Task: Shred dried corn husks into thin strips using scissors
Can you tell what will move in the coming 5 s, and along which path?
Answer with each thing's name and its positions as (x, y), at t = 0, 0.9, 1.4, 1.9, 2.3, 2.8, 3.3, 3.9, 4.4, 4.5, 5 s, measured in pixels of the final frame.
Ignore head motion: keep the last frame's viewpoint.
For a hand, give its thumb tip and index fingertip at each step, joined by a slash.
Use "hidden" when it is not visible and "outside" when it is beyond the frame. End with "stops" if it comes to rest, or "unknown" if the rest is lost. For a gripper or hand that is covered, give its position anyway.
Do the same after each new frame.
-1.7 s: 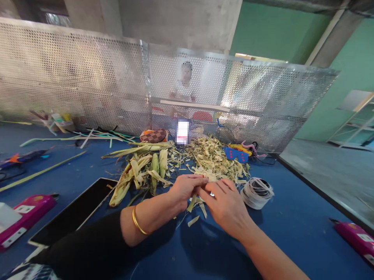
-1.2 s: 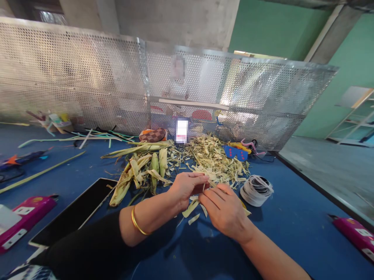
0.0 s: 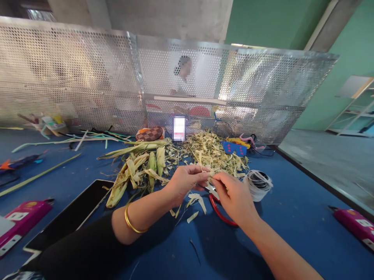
pale dried corn husk strips: (207, 176) (208, 187) (208, 187) (208, 182) (209, 187) (210, 187) (211, 189) (215, 191) (197, 180) (195, 176) (201, 190)
left hand: (210, 173)/(209, 172) (213, 177)/(209, 182) (215, 183)/(213, 187) (212, 175)/(211, 187) (212, 184)/(210, 189) (212, 185)/(212, 190) (214, 194)/(214, 200) (215, 196)/(215, 203) (197, 170)/(201, 172) (196, 168)/(201, 170) (207, 175)/(210, 178)
right hand: (213, 181)/(212, 187) (208, 183)/(206, 187) (214, 178)/(215, 187) (216, 178)/(217, 186) (217, 177)/(218, 185) (215, 177)/(213, 183) (211, 178)/(209, 185) (215, 176)/(215, 182) (203, 196)/(202, 200) (201, 198)/(199, 197) (206, 193)/(197, 193)

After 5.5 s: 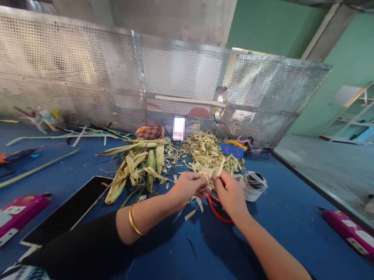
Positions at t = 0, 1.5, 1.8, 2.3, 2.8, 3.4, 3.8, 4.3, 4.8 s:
pale dried corn husk strips: (212, 181) (212, 179) (209, 177) (208, 177) (209, 176) (209, 181) (210, 179) (207, 183) (207, 188)
left hand: (209, 181)/(209, 187) (213, 181)/(209, 188) (205, 174)/(205, 180) (209, 173)/(208, 179) (211, 174)/(208, 178) (209, 179)/(212, 180) (211, 176)/(212, 180) (209, 181)/(210, 186) (207, 189)/(213, 191)
right hand: (214, 177)/(214, 184) (213, 176)/(214, 184) (212, 184)/(216, 188) (212, 179)/(207, 177) (211, 178)/(211, 188) (207, 183)/(198, 184) (204, 183)/(199, 184) (214, 181)/(207, 176) (211, 182)/(213, 188)

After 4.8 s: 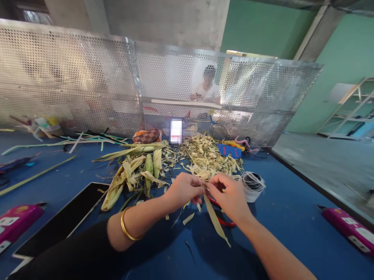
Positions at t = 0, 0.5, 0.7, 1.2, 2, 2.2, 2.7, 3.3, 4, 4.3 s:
pale dried corn husk strips: (205, 191) (205, 189) (208, 191) (209, 198) (204, 185) (205, 184) (200, 189) (210, 184) (211, 182) (204, 179)
left hand: (205, 191)/(210, 194) (203, 190)/(203, 201) (210, 188)/(207, 202) (217, 196)/(212, 206) (206, 175)/(209, 181) (205, 176)/(210, 180) (207, 176)/(203, 187) (213, 189)/(208, 200) (212, 188)/(209, 197) (207, 177)/(203, 188)
right hand: (209, 184)/(210, 190) (207, 182)/(207, 188) (210, 181)/(207, 179) (208, 182)/(209, 188) (213, 181)/(210, 186) (214, 181)/(212, 187) (205, 193)/(196, 196) (211, 181)/(215, 191) (211, 178)/(216, 189) (212, 187)/(204, 188)

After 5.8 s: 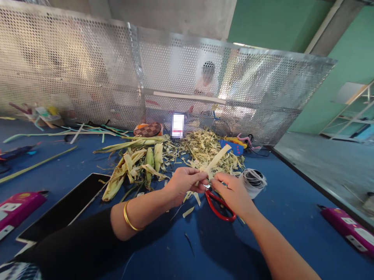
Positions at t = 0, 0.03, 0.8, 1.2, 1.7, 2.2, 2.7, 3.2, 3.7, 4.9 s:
pale dried corn husk strips: (207, 172) (207, 172) (207, 174) (206, 175) (208, 178) (207, 179) (206, 180) (210, 180) (200, 164) (208, 170)
left hand: (208, 174)/(207, 181) (207, 174)/(207, 181) (207, 177)/(206, 183) (207, 175)/(204, 182) (206, 180)/(208, 186) (207, 183)/(207, 190) (204, 188)/(207, 195) (209, 184)/(207, 191) (199, 164)/(199, 169) (206, 175)/(204, 181)
right hand: (212, 180)/(220, 191) (212, 180)/(221, 191) (213, 178)/(208, 180) (215, 179)/(206, 179) (210, 178)/(210, 182) (210, 179)/(209, 184) (210, 180)/(206, 182) (219, 171)/(217, 175) (214, 179)/(211, 172) (238, 163)/(229, 161)

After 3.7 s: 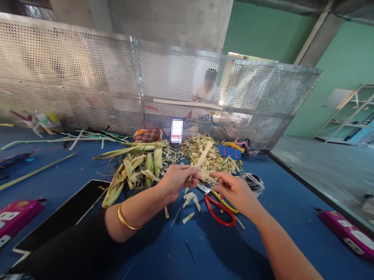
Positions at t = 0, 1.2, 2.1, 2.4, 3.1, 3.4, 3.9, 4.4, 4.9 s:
pale dried corn husk strips: (199, 170) (207, 175) (208, 182) (208, 183) (205, 184) (206, 190) (212, 194) (207, 185) (195, 184)
left hand: (199, 169)/(198, 175) (206, 180)/(204, 186) (208, 186)/(209, 191) (209, 191)/(209, 193) (205, 197)/(209, 201) (207, 203)/(210, 208) (216, 214)/(212, 217) (214, 196)/(209, 202) (202, 175)/(202, 180)
right hand: (214, 184)/(210, 177) (235, 168)/(227, 166) (209, 181)/(208, 186) (208, 185)/(208, 190) (207, 187)/(206, 190) (208, 187)/(210, 192) (223, 168)/(221, 174) (214, 180)/(212, 184) (207, 199)/(195, 194)

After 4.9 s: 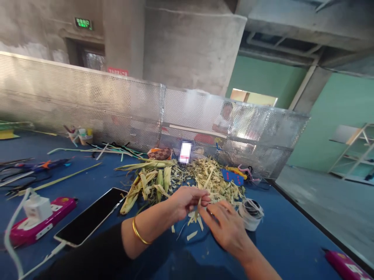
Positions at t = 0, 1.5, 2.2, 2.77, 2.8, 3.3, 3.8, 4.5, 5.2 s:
pale dried corn husk strips: (202, 198) (200, 189) (207, 200) (210, 194) (211, 195) (209, 199) (201, 186) (205, 190) (213, 192)
left hand: (208, 192)/(208, 197) (204, 186)/(205, 192) (211, 205)/(210, 211) (215, 211)/(215, 220) (215, 208)/(215, 217) (216, 202)/(215, 209) (206, 185)/(208, 187) (206, 187)/(211, 191) (209, 190)/(207, 191)
right hand: (211, 212)/(202, 207) (206, 197)/(209, 208) (217, 187)/(218, 194) (212, 190)/(214, 199) (215, 189)/(214, 196) (211, 191)/(215, 201) (204, 198)/(205, 202) (210, 190)/(208, 192) (211, 191)/(217, 202)

